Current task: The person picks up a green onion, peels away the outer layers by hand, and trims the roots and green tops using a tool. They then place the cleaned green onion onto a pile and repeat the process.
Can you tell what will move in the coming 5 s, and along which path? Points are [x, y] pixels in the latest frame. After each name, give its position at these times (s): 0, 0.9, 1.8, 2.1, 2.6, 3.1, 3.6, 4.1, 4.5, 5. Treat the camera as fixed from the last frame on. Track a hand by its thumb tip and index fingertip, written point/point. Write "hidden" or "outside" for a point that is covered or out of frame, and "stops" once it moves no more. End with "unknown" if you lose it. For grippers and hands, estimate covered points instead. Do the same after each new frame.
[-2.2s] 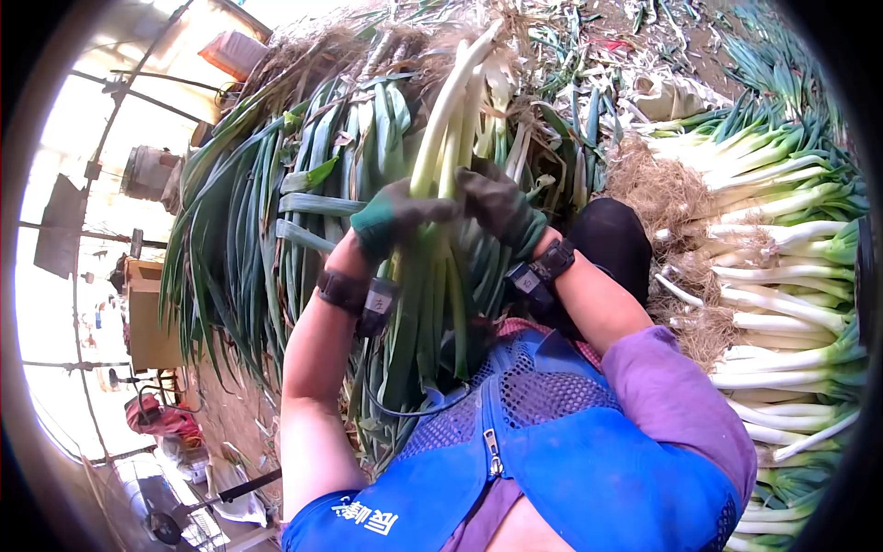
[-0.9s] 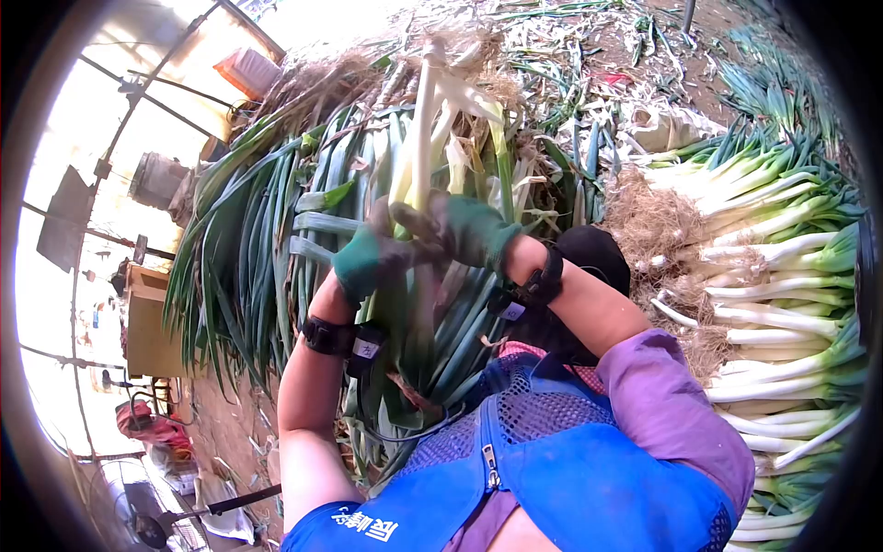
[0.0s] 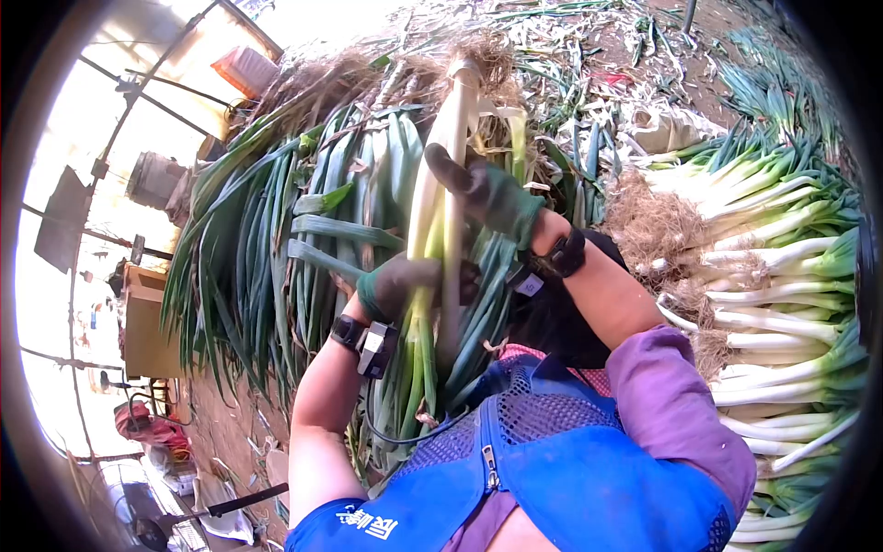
bunch of green onions: [433, 248] [408, 273] [399, 261] [397, 263] [425, 269] [256, 253] [151, 317] [189, 299] [182, 338] [98, 383]
stripped onion skins and leaves: hidden [553, 171] [495, 215] [564, 155] [517, 184] [505, 222] [494, 101] hidden hidden hidden
left hand: [436, 269]/[466, 255] [399, 308]/[423, 291] [406, 287]/[417, 276] [402, 293]/[416, 282] [433, 301]/[443, 291] [247, 253]/[273, 239] [57, 288]/[79, 261] [106, 269]/[99, 243] [80, 305]/[93, 287] unknown
right hand: [434, 157]/[444, 179] [566, 81]/[561, 79] [446, 179]/[448, 187] [545, 71]/[532, 80] [488, 108]/[495, 107] [536, 218]/[524, 218] outside [262, 290]/[277, 289] [540, 184]/[551, 179] [358, 335]/[336, 316]

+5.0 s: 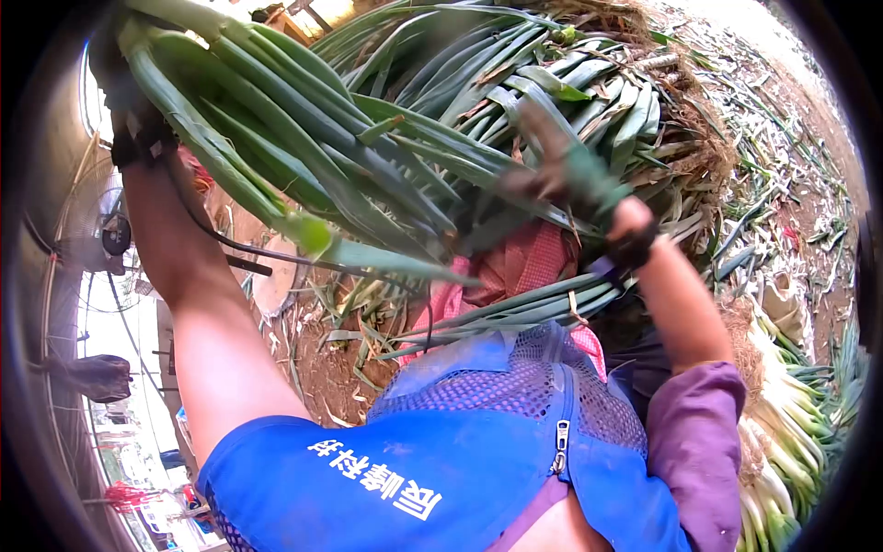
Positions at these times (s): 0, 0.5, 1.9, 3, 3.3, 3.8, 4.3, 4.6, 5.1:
bunch of green onions: [193, 62] [191, 84] hidden outside stops
single green onion: hidden hidden hidden [635, 275] [606, 237] [632, 241] [657, 249] [663, 256] [683, 252]
right hand: [514, 214]/[505, 182] [545, 257]/[543, 252] unknown

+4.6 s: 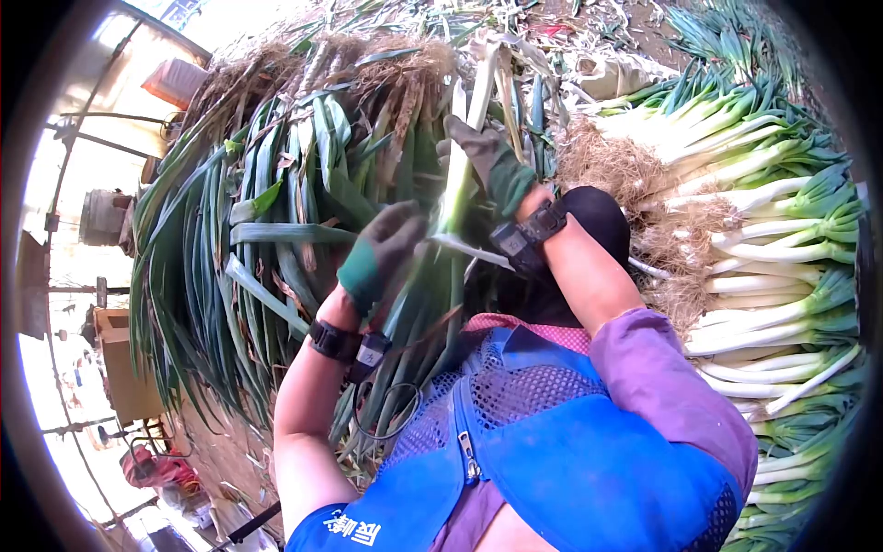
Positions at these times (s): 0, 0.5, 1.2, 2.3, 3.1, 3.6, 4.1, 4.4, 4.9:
single green onion: [453, 207] [451, 196] [450, 196] [316, 298] [329, 285] [327, 280] [376, 275] [381, 256] [362, 291]
loose green onion leaves: hidden hidden hidden [395, 293] [407, 251] [395, 102] hidden hidden hidden
left hand: [423, 227]/[423, 211] [419, 201]/[435, 215] [430, 201]/[407, 168] [336, 308]/[344, 284] [347, 298]/[353, 282] [342, 299]/[355, 281] [384, 297]/[371, 269] [383, 281]/[369, 246] [378, 314]/[388, 283]
right hand: [447, 140]/[442, 138] [467, 108]/[452, 110] [453, 114]/[444, 111] [477, 115]/[465, 111] [445, 207]/[443, 197] [461, 59]/[468, 47] [401, 158]/[409, 149] [419, 54]/[434, 52] [440, 135]/[417, 113]

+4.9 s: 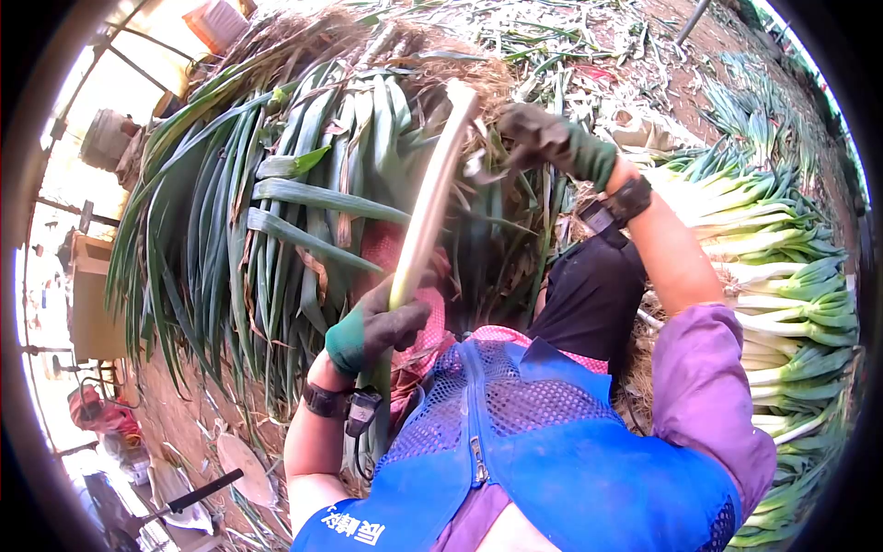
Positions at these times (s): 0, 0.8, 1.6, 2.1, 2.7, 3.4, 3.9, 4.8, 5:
single green onion: [407, 283] [423, 296] [495, 246] [843, 200] [766, 431] hidden hidden hidden hidden
left hand: [422, 311]/[433, 281] [421, 319]/[415, 286] [495, 289]/[490, 247] [439, 233]/[437, 218] [477, 268]/[476, 262] [509, 298]/[508, 287] [456, 280]/[459, 270] [467, 254]/[468, 248] [467, 253]/[466, 245]
right hand: [516, 151]/[495, 123] [498, 159]/[498, 160] [521, 227]/[516, 218] [855, 237]/[855, 226] [767, 416]/[757, 422] [688, 338]/[693, 333] [491, 273]/[493, 271] [490, 269]/[496, 264] [510, 239]/[516, 235]

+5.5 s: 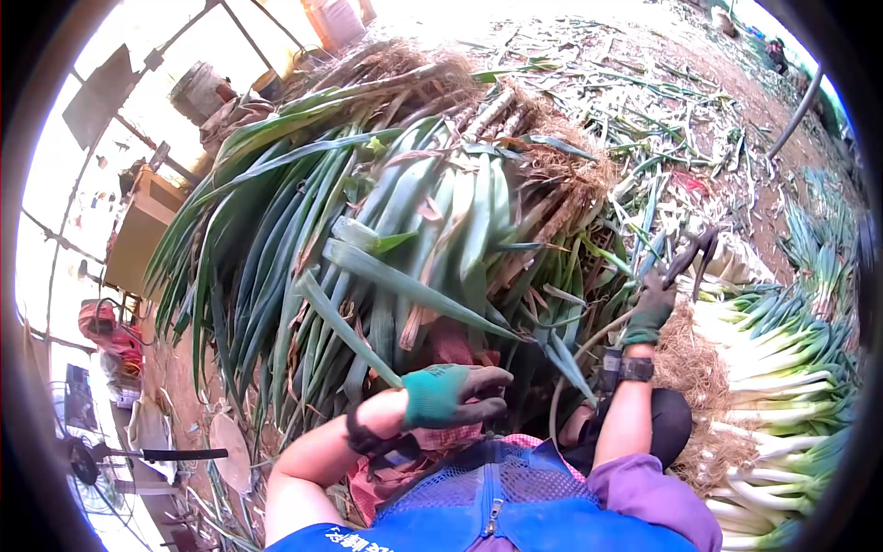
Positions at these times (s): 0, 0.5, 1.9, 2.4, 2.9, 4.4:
metal tool with hose: [676, 265] [632, 258] [569, 223] [532, 217] [530, 264] [562, 328]
tied bundle of unpeeled green onions: [439, 207] [439, 207] [452, 202] [452, 198] [448, 234] [482, 208]
left hand: [503, 408]/[507, 379] [391, 162]/[392, 155] [442, 130]/[437, 139] [438, 147]/[452, 146] [473, 187]/[453, 188] [490, 251]/[482, 210]
right hand: [653, 269]/[651, 265] [621, 264]/[609, 264] [552, 240]/[537, 231] [502, 239]/[488, 233] [503, 320]/[502, 307] [535, 380]/[538, 354]

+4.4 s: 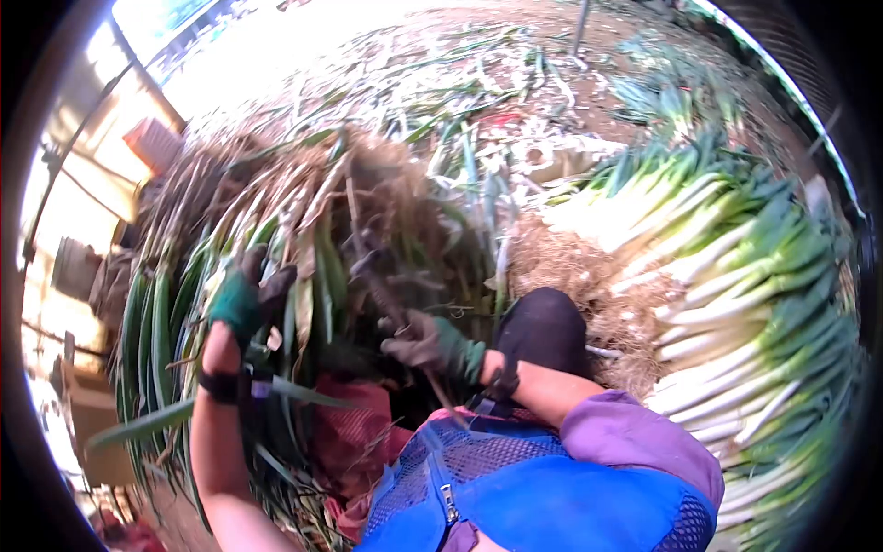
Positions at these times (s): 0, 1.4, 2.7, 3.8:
metal tool with hose: [384, 297] [318, 276] [438, 329] [445, 378]
tied bundle of unpeeled green onions: [283, 248] [264, 286] stops
left hand: [287, 274]/[276, 250] [285, 269]/[309, 260] [226, 296]/[210, 295] [400, 337]/[386, 332]
right hand: [385, 346]/[381, 327] [335, 304]/[319, 286] [427, 350]/[432, 344] [462, 414]/[466, 400]

